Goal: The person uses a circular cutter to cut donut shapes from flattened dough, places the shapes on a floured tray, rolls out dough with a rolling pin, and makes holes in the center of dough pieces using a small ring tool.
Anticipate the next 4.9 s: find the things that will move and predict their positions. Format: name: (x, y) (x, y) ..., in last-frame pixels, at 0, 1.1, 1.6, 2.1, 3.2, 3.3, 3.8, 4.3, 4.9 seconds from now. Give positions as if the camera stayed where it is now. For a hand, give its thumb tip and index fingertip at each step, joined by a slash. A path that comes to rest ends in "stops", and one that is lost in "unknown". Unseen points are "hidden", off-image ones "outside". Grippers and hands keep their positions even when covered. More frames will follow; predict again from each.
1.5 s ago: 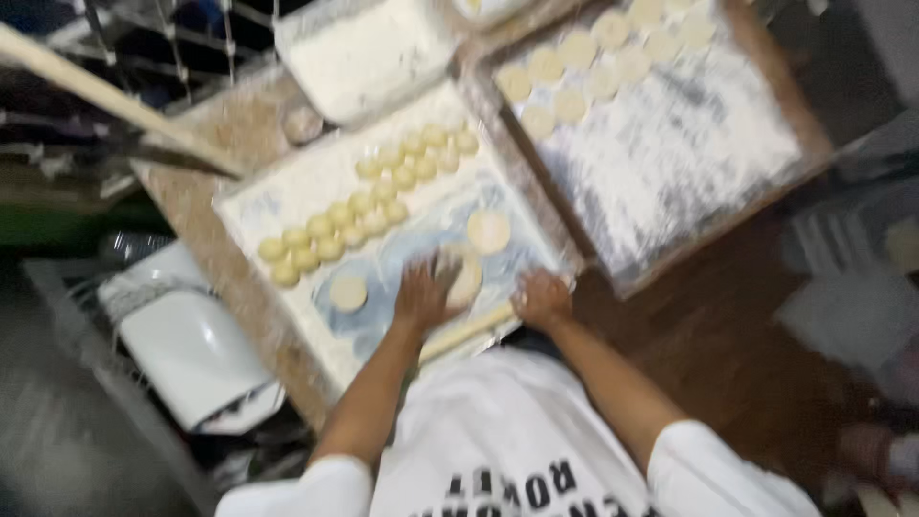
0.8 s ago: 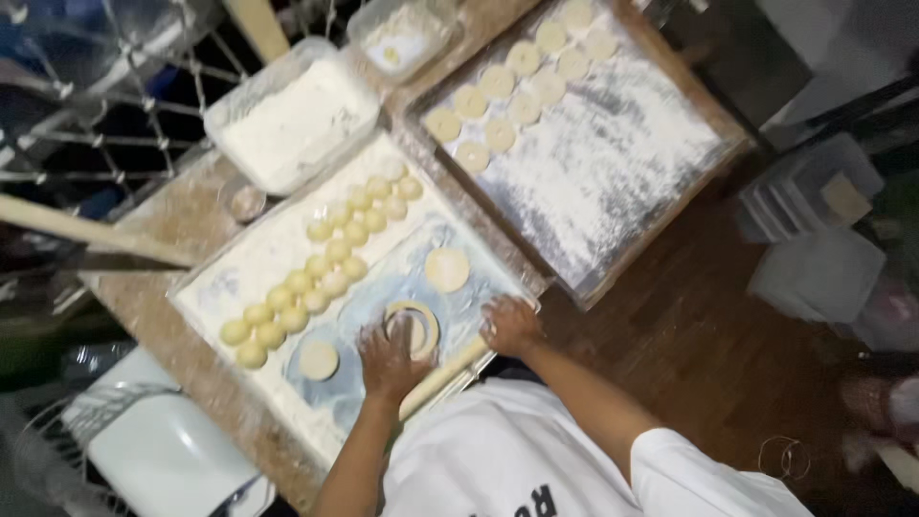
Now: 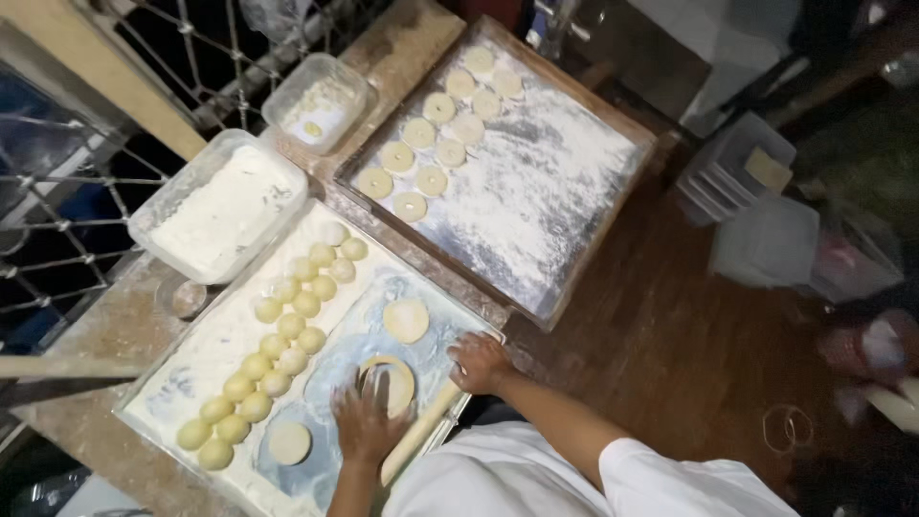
wooden ring cutter: (385, 386) (342, 386) (366, 378) (409, 333) (411, 304) (395, 311) (399, 301) (410, 323) (392, 304)
round dough piece: (405, 319) (405, 319) (405, 319) (411, 324) (416, 305) (395, 308) (396, 299) (412, 323) (395, 303)
round dough piece: (392, 391) (320, 390) (353, 372) (342, 321) stops
left hand: (425, 407)/(385, 367) (383, 386)/(322, 376) (401, 394)/(360, 365) (439, 355)/(396, 321) (445, 327)/(394, 291) (435, 338)/(389, 300) (433, 326)/(387, 292) (439, 340)/(397, 304) (433, 334)/(402, 298)

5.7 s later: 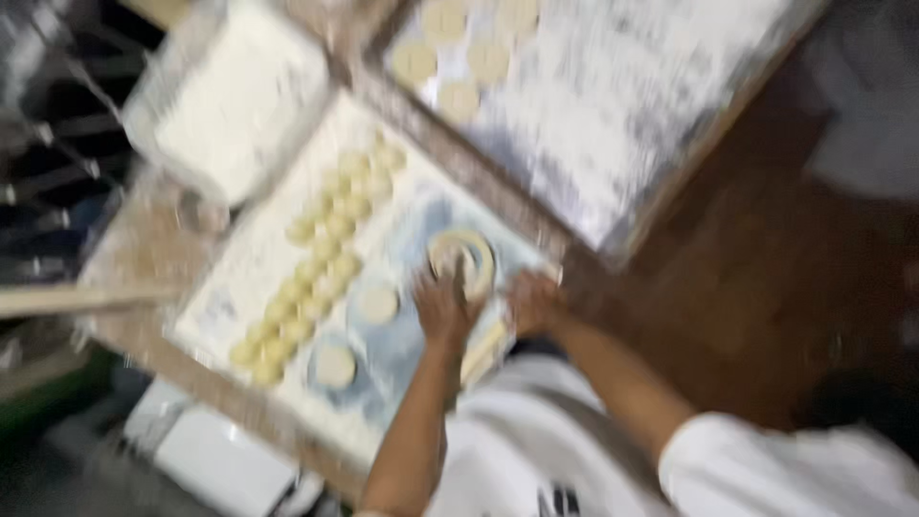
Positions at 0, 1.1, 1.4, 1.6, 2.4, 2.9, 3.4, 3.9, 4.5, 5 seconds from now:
wooden ring cutter: (459, 264) (439, 234) (463, 267) (461, 274) (429, 294) (410, 292) (393, 400) stops
round dough piece: (458, 264) (435, 231) (470, 274) (464, 279) (441, 233) stops
round dough piece: (378, 303) (378, 303) (378, 303) (378, 303) (432, 312) (406, 296) (405, 285) stops
small metal hole cutter: hidden hidden hidden hidden hidden hidden (506, 336) (441, 351) (392, 367) (330, 378)
left hand: (481, 271)/(442, 231) (481, 262)/(428, 229) (482, 276)/(450, 235) (483, 274)/(447, 233) (468, 319)/(407, 281) (451, 310)/(388, 293) (430, 421)/(371, 395) (433, 360)/(437, 350) (381, 361)/(388, 350) (322, 380)/(326, 368)
right hand: (503, 309)/(496, 290) (510, 298)/(504, 274) (501, 297)/(505, 277) (505, 307)/(503, 289) (503, 296)/(506, 291) (497, 329)/(507, 312) (501, 351)/(496, 333) (444, 339)/(445, 330) (479, 329)/(481, 322) (476, 331)/(480, 322)

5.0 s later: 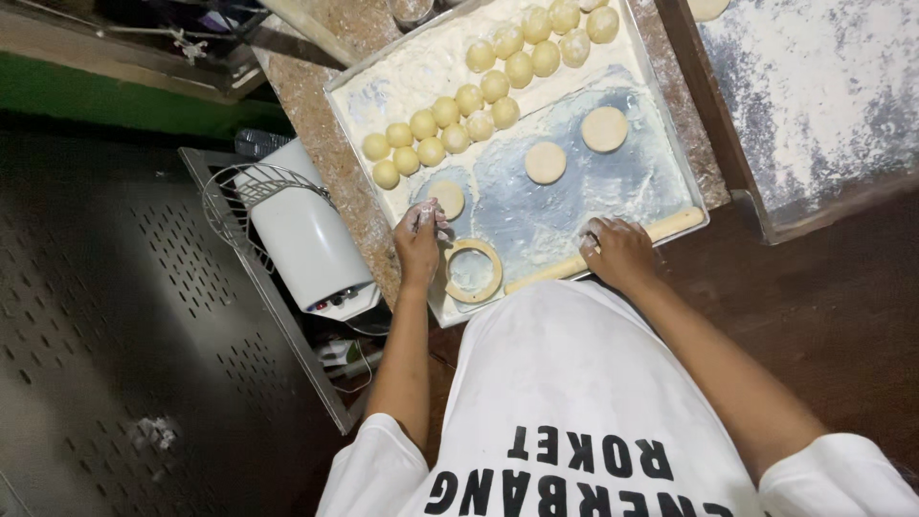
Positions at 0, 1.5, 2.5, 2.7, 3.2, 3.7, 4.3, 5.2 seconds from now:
small metal hole cutter: (435, 213) (483, 195) (541, 172) (567, 154) (600, 134) (585, 164) (583, 186) (581, 215)
left hand: (429, 209)/(436, 202) (490, 181)/(501, 177) (548, 157)/(556, 158) (578, 140)/(589, 140) (611, 129)/(616, 130) (600, 156)/(606, 154) (604, 222)/(598, 212) (663, 254)/(651, 241)
right hand: (584, 242)/(591, 238) (614, 217)/(630, 220) (616, 218)/(630, 221) (616, 216)/(629, 220) (617, 215)/(631, 219) (628, 204)/(631, 204) (854, 18)/outside outside

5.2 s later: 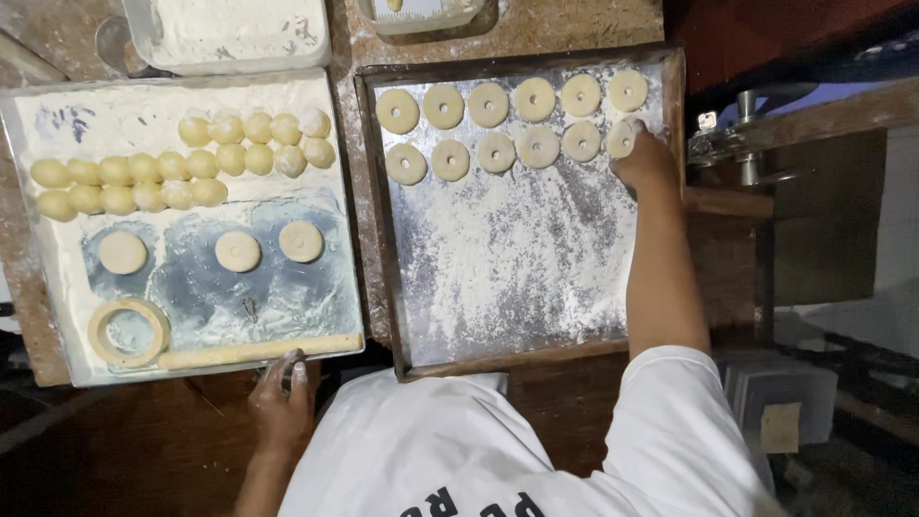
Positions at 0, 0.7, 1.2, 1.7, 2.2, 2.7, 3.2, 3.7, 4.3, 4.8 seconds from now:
round dough piece: (300, 241) (300, 241) (300, 241) (300, 241) (300, 241) (300, 241) (301, 248) (292, 264) (412, 214) (408, 215)
round dough piece: (237, 251) (237, 251) (237, 251) (237, 251) (237, 251) (237, 251) (244, 261) (206, 263) (204, 293) (228, 310)
left hand: (295, 368)/(295, 352) (304, 359)/(301, 344) (305, 367)/(300, 352) (291, 370)/(288, 355) (284, 370)/(281, 356) (187, 294)/(176, 279) (241, 268)/(231, 247) (204, 277)/(200, 234) (192, 287)/(192, 271) (218, 306)/(221, 288)
right hand: (617, 165)/(639, 116) (582, 155)/(596, 118) (544, 171)/(547, 131) (510, 174)/(508, 137) (487, 176)/(479, 143) (351, 245)/(350, 213) (298, 260)/(303, 231) (281, 277)/(294, 261) (405, 213)/(414, 203) (396, 239)/(398, 205)

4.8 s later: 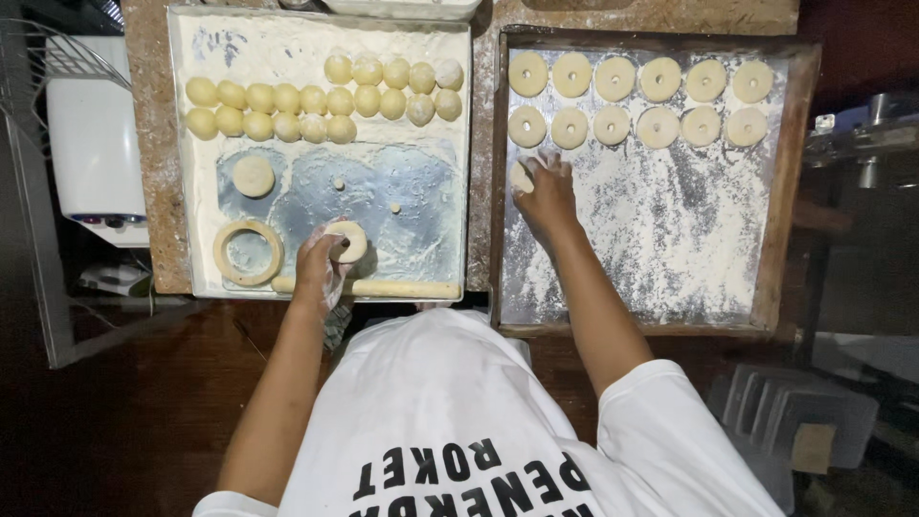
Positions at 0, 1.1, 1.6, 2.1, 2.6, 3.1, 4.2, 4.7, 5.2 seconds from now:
round dough piece: (345, 241) (425, 228) (567, 186) (562, 173) stops
round dough piece: (253, 175) (253, 175) (253, 175) (253, 175) (253, 175) (259, 177) (220, 192) (253, 231) (333, 208)
tiny dough plug: (339, 184) (339, 184) (339, 184) (339, 184) (339, 184) (339, 184) (293, 200) hidden hidden
left hand: (340, 236)/(338, 220) (416, 220)/(418, 207) (422, 219)/(424, 203) (384, 227)/(386, 209) (294, 208)/(284, 188) (260, 184)/(242, 158) (195, 185)/(214, 178) (231, 221)/(246, 216) (312, 205)/(329, 197)
right hand: (517, 194)/(521, 162) (556, 178)/(554, 171) (593, 189)/(583, 183) (559, 194)/(553, 162) (542, 191)/(566, 154) (397, 239)/(391, 206) (290, 207)/(284, 187) (377, 126)/(368, 123) outside

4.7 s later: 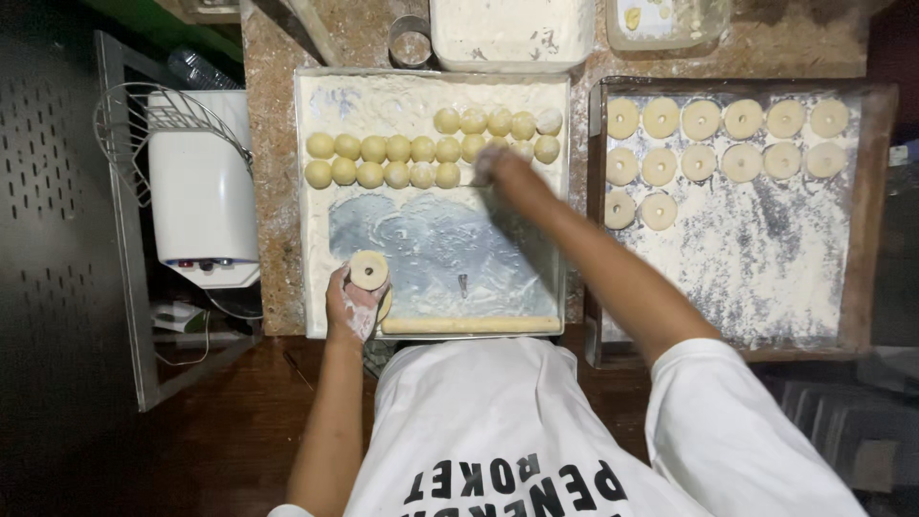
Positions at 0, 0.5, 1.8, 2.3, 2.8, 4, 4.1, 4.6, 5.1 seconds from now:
round dough piece: (368, 270) (454, 247) (708, 207) (710, 203) (712, 202) hidden hidden (712, 198) (710, 199)
left hand: (348, 261)/(357, 256) (438, 245)/(446, 236) (684, 219)/(691, 206) (667, 219)/(683, 201) (666, 219)/(684, 193) (623, 172)/(636, 148) (624, 174)/(635, 148) (624, 216)/(639, 196) (650, 222)/(666, 185)
right hand: (493, 168)/(484, 166) (673, 42)/(671, 31) (701, 220)/(701, 195) (700, 220)/(701, 192) (699, 220)/(700, 191) (674, 181)/(670, 146) (675, 184)/(674, 149) (661, 222)/(657, 187) (710, 213)/(721, 183)

